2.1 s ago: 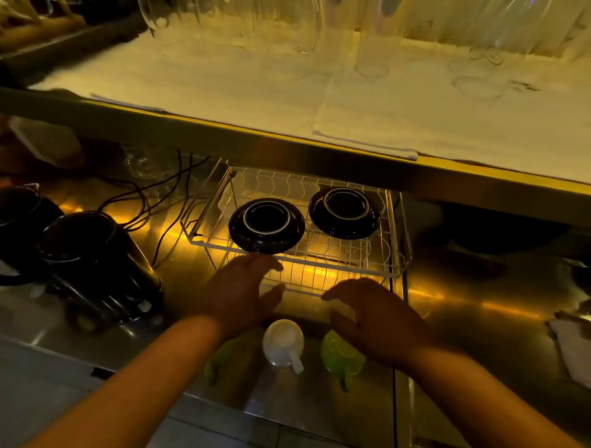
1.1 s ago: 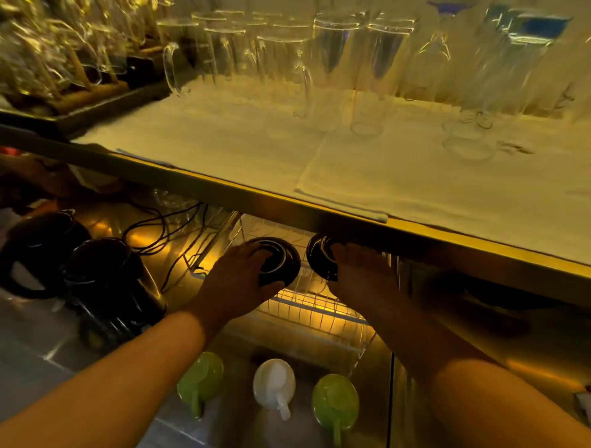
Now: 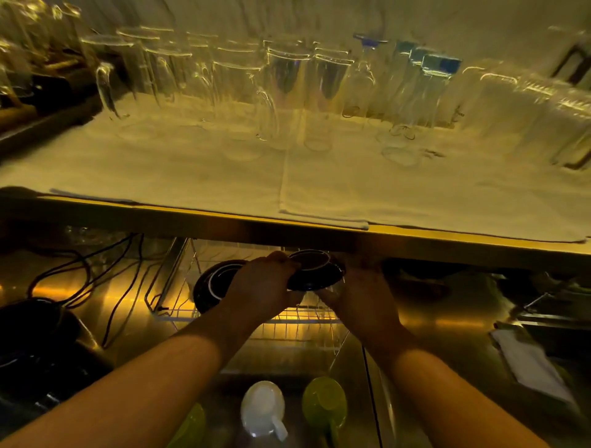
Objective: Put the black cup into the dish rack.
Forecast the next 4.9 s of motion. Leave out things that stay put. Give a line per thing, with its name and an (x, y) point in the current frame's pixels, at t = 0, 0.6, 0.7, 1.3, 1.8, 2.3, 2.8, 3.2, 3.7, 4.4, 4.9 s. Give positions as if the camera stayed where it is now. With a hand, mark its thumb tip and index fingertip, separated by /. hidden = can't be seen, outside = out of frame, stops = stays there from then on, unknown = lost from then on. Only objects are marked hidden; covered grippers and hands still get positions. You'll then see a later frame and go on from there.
black saucer: (313, 270) (311, 275) (305, 279) (309, 283) (313, 283) (311, 269) stops
black saucer: (227, 286) (227, 286) (227, 286) (227, 286) (227, 286) (227, 286) (227, 286) (235, 286) (233, 286) (220, 268) (226, 286)
left hand: (304, 289)/(301, 263) (312, 297)/(296, 273) (305, 290)/(287, 268) (297, 308)/(306, 293) (295, 311)/(312, 290) (295, 292)/(310, 277) (290, 295)/(285, 263) (256, 303)/(233, 268) (252, 298)/(230, 268) (214, 285)/(181, 255) (214, 315)/(230, 294)
right hand: (316, 287)/(326, 265) (316, 274)/(313, 267) (312, 278)/(307, 272) (326, 316)/(309, 301) (330, 324)/(316, 304) (327, 296)/(314, 281) (319, 295)/(311, 277) (267, 291)/(269, 295) (259, 285)/(260, 288) (226, 281)/(214, 273) (242, 326)/(222, 312)

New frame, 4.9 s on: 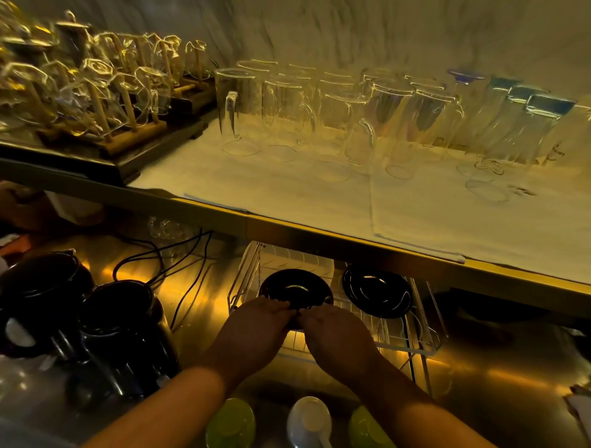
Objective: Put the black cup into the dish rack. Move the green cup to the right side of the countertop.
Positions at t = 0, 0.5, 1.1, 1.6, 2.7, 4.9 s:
black saucer: (295, 296) (297, 284) (299, 276) (297, 276) (302, 278) (302, 279)
left hand: (288, 322)/(302, 304) (274, 315)/(297, 289) (324, 309)/(321, 277) (315, 300)/(324, 277) (321, 303)/(328, 279) outside
right hand: (309, 337)/(292, 320) (319, 322)/(306, 304) (360, 311)/(362, 284) (370, 317)/(363, 298) (370, 317)/(363, 296) outside

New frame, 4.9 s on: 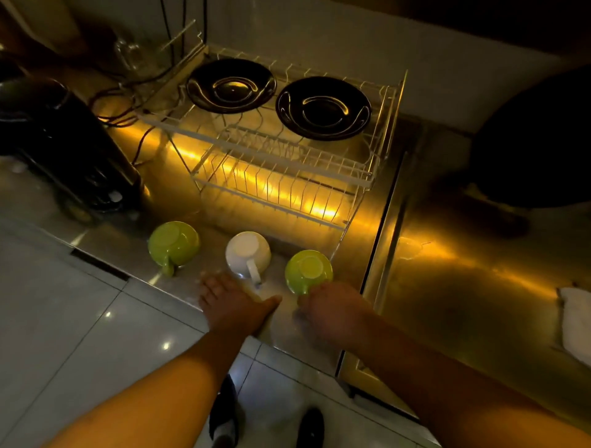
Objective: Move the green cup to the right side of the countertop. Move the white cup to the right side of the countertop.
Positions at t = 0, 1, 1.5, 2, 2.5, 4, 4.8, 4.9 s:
green cup: (308, 272) (306, 249) (345, 263) (413, 251) (422, 241) stops
left hand: (280, 291)/(219, 276) (289, 281)/(225, 270) (288, 283)/(215, 269) (297, 290)/(223, 267) (298, 290)/(223, 265) (292, 283)/(223, 270) (262, 277)/(221, 270) (263, 277)/(222, 269)
right hand: (307, 319)/(307, 310) (307, 268)/(308, 260) (361, 288)/(351, 295) (419, 279)/(407, 281) (419, 263)/(416, 266) (345, 277)/(351, 251) (258, 281)/(253, 273) (257, 280)/(253, 272)

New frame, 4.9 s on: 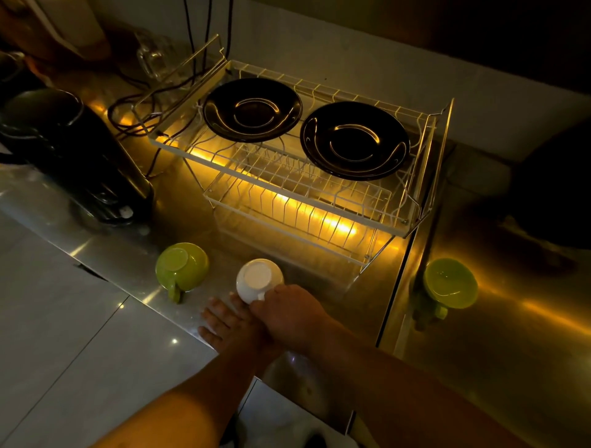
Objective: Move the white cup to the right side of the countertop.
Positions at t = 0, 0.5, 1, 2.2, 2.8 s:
white cup: (260, 281) (265, 271) (297, 276) (374, 311) (486, 349)
left hand: (273, 312)/(230, 299) (298, 324)/(225, 293) (297, 321)/(223, 294) (299, 324)/(226, 299) (311, 325)/(235, 299)
right hand: (266, 317)/(263, 309) (277, 297)/(273, 276) (321, 267)/(315, 279) (381, 342)/(365, 347) (485, 388)/(465, 384)

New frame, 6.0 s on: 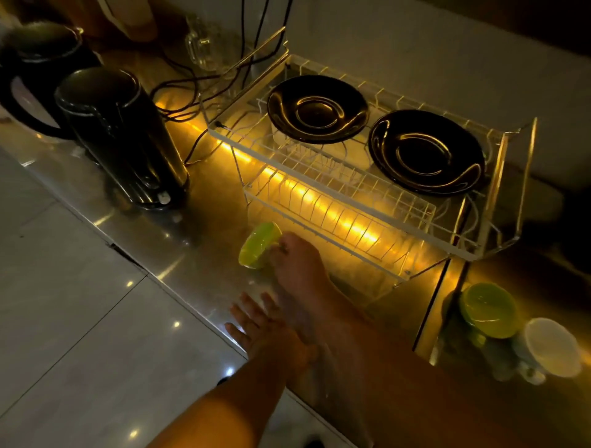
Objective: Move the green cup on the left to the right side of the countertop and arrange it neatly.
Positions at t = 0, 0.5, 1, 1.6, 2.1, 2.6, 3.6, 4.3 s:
white cup: (549, 348) (549, 348) (549, 348) (549, 348) (549, 348) (549, 348) (543, 344) (538, 342)
green cup: (260, 246) (355, 295) (503, 399) outside outside outside outside outside
left hand: (315, 328)/(256, 293) (336, 341)/(259, 293) (417, 384)/(416, 345) (425, 385)/(416, 339) (423, 385)/(413, 339) stops
right hand: (273, 245)/(273, 251) (371, 332)/(362, 338) outside/(488, 447) outside outside outside (538, 370)/(538, 379) outside

